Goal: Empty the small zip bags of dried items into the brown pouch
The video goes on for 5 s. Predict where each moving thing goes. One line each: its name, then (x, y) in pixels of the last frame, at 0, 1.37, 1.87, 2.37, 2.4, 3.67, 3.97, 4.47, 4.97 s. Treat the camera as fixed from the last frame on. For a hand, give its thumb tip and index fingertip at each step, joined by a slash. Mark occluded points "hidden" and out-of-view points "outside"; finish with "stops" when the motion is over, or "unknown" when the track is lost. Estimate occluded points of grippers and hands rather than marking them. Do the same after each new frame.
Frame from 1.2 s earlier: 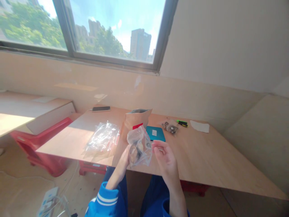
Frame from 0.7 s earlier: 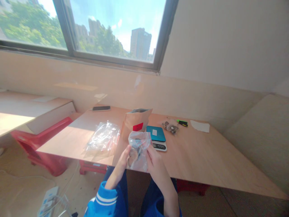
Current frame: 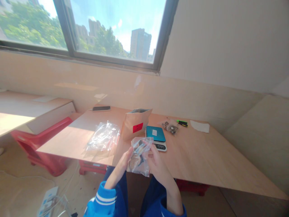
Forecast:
clear zip bag of dried items: (140, 156) hidden (128, 143) (127, 141) (128, 140) (127, 139) stops
dark dried pieces: hidden hidden hidden (136, 141) (136, 141) (138, 113) hidden hidden hidden
brown dried pieces: hidden hidden hidden hidden hidden hidden hidden (132, 141) (134, 134)
right hand: (144, 153)/(142, 144) (141, 112)/(138, 107) (134, 135)/(132, 135) (132, 146)/(127, 140) (133, 146)/(129, 140) (141, 115)/(137, 111) (142, 120)/(136, 119) (128, 146)/(126, 141) (135, 137)/(133, 130)

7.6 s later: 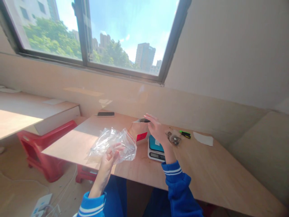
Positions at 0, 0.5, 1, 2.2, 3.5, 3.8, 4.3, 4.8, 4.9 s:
clear zip bag of dried items: (124, 145) (137, 156) (137, 148) (108, 143) stops
clear zip bag of dried items: (175, 139) (175, 139) (175, 139) (174, 134) (136, 157) (136, 161) (157, 164) (151, 161) (146, 158)
left hand: (119, 150)/(120, 144) (136, 161)/(135, 151) (125, 155)/(126, 148) (114, 142)/(116, 140) (135, 159)/(137, 162) (141, 159)/(140, 165) (146, 166)/(142, 179) (142, 158)/(146, 155) (141, 158)/(147, 154)
right hand: (149, 123)/(143, 118) (136, 135)/(134, 134) (154, 126)/(151, 126) (171, 135)/(171, 138) (144, 172)/(139, 171) (140, 167)/(138, 167) (170, 157)/(170, 161) (166, 154)/(163, 157) (161, 154)/(159, 154)

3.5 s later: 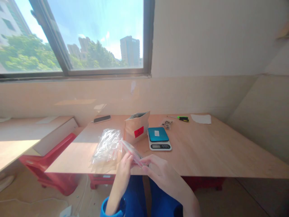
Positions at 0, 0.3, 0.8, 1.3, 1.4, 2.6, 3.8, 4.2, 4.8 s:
clear zip bag of dried items: (133, 154) (134, 157) (156, 155) (149, 154) (144, 152) (140, 153) (130, 149) (127, 148) (133, 147)
dark dried pieces: hidden hidden hidden hidden hidden (149, 159) (139, 115) hidden hidden
left hand: (134, 155)/(138, 157) (140, 154)/(141, 160) (146, 159)/(145, 172) (142, 153)/(146, 148) (141, 153)/(147, 148) (136, 151)/(137, 149) (120, 150)/(123, 147) (120, 150)/(122, 147) (131, 160)/(130, 146)
right hand: (143, 165)/(139, 166) (140, 162)/(139, 162) (168, 145)/(170, 149) (162, 144)/(161, 146) (158, 144)/(157, 145) (143, 163)/(139, 157) (137, 116)/(134, 114) (140, 118)/(135, 114) (131, 152)/(125, 152)

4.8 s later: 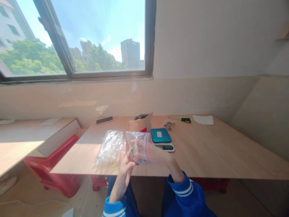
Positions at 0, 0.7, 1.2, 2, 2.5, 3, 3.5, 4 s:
clear zip bag of dried items: (137, 148) (134, 146) (132, 146) (133, 146) (138, 149) (137, 147) (136, 147) (124, 146)
tan dried slices: hidden hidden hidden hidden hidden (133, 142) (136, 141) (145, 118)
left hand: (135, 160)/(134, 147) (131, 153)/(128, 143) (129, 152)/(128, 144) (129, 153)/(129, 144) (135, 156)/(134, 145) (134, 155)/(130, 144) (132, 155)/(132, 152) (119, 154)/(119, 145)
right hand: (135, 153)/(129, 153) (139, 164)/(132, 148) (137, 157)/(132, 149) (137, 149)/(135, 137) (137, 146)/(132, 144) (135, 145)/(132, 137) (137, 145)/(132, 138) (145, 123)/(145, 114)

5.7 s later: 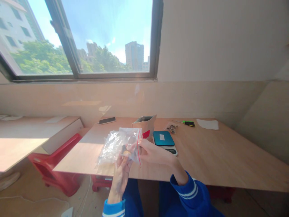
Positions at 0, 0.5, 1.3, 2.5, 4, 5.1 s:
clear zip bag of dried items: (130, 144) (134, 148) (133, 149) (131, 149) (113, 149) (113, 149)
clear zip bag of dried items: (172, 128) (172, 128) (172, 128) (172, 128) (172, 127) (162, 160)
brown dried pieces: hidden (134, 148) (144, 140) hidden hidden hidden
left hand: (127, 155)/(125, 147) (133, 156)/(130, 149) (129, 154)/(127, 148) (124, 156)/(122, 146) (107, 149)/(100, 142) (150, 157)/(154, 154)
right hand: (136, 154)/(132, 152) (133, 152)/(132, 146) (138, 144)/(137, 140) (138, 130)/(135, 134) (174, 130)/(173, 131) (169, 145)/(167, 144)

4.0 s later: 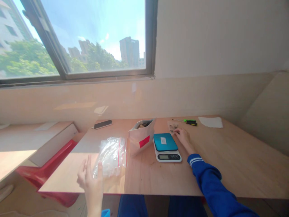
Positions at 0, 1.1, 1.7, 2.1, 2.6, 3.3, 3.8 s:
clear zip bag of dried items: (174, 128) (167, 175) (154, 172) (152, 170) (155, 168) (152, 166) (155, 169)
left hand: (101, 163)/(92, 154) (152, 173)/(156, 168) (160, 172)/(156, 177) (160, 173)/(156, 178) (158, 173)/(156, 172) (158, 172)/(155, 169) (158, 173)/(155, 173)
right hand: (176, 132)/(175, 132) (174, 159)/(172, 155) (160, 169)/(159, 168) (159, 167)/(157, 169) (163, 165)/(162, 166) (158, 164)/(157, 165) (158, 166)/(160, 177)

